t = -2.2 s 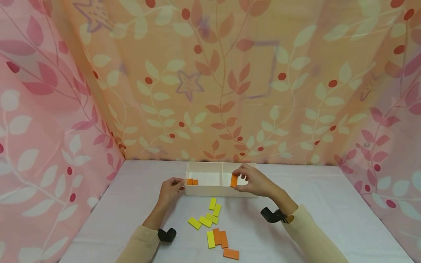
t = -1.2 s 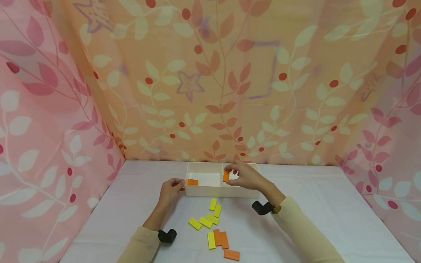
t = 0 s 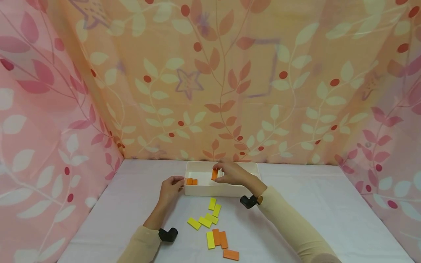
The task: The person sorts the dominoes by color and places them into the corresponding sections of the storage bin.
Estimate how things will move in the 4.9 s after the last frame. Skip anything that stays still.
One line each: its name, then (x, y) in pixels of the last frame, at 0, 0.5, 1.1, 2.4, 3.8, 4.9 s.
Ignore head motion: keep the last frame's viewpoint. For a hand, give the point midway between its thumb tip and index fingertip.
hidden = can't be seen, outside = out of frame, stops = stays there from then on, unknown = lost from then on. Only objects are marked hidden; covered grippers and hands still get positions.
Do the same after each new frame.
orange domino: (214, 175) (209, 174) (204, 175) (201, 181) stops
right hand: (212, 177) (207, 177) (201, 178) (196, 179) (219, 202) (217, 237)

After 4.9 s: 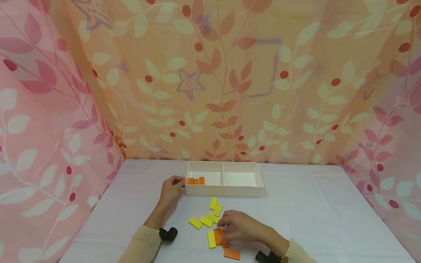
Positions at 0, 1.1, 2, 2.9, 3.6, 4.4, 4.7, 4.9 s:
orange domino: (224, 240) (225, 240) (226, 236) (227, 236) (228, 235) (228, 233) (228, 230) (228, 228)
right hand: (218, 236) (220, 247) (220, 243) (223, 243) (224, 242) (224, 238) (224, 235) (224, 234)

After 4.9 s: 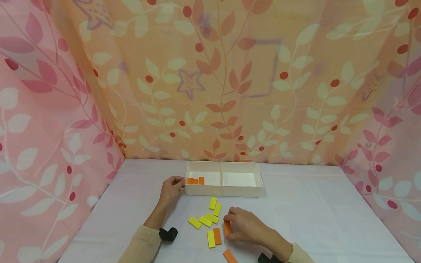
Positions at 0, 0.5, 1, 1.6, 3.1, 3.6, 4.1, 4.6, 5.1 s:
orange domino: (228, 228) (229, 224) (233, 203) (233, 191) (221, 174) (216, 173) (215, 172) (209, 171) (205, 173)
right hand: (224, 233) (225, 228) (230, 207) (230, 194) (218, 177) (213, 175) (211, 175) (206, 175) (202, 178)

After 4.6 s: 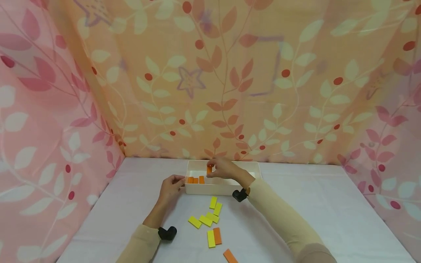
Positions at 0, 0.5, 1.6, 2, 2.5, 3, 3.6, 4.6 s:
orange domino: (209, 171) (205, 173) (205, 179) stops
right hand: (207, 175) (202, 177) (203, 179) (203, 176) (206, 179) (209, 190) (211, 209) (211, 233)

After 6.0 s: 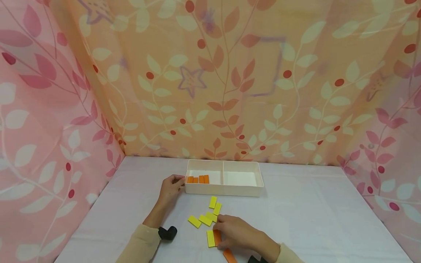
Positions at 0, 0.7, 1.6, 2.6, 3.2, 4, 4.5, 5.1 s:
orange domino: (218, 238) (218, 238) (221, 224) (224, 200) (223, 189) (221, 181) (218, 177) (216, 174)
right hand: (214, 244) (214, 244) (218, 228) (221, 203) (221, 192) (219, 184) (217, 180) (214, 177)

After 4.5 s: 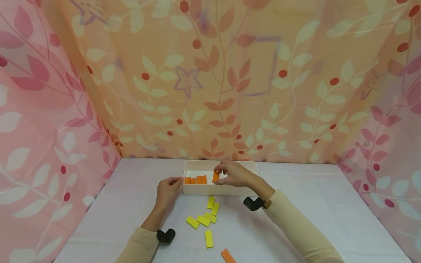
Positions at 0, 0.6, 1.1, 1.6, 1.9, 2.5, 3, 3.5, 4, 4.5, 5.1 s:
orange domino: (216, 177) (213, 175) (213, 174) (209, 173) (208, 173) (207, 174) (208, 177) stops
right hand: (214, 180) (212, 177) (210, 176) (207, 176) (205, 175) (203, 177) (206, 180) (205, 181) (204, 181) (204, 189) (207, 212)

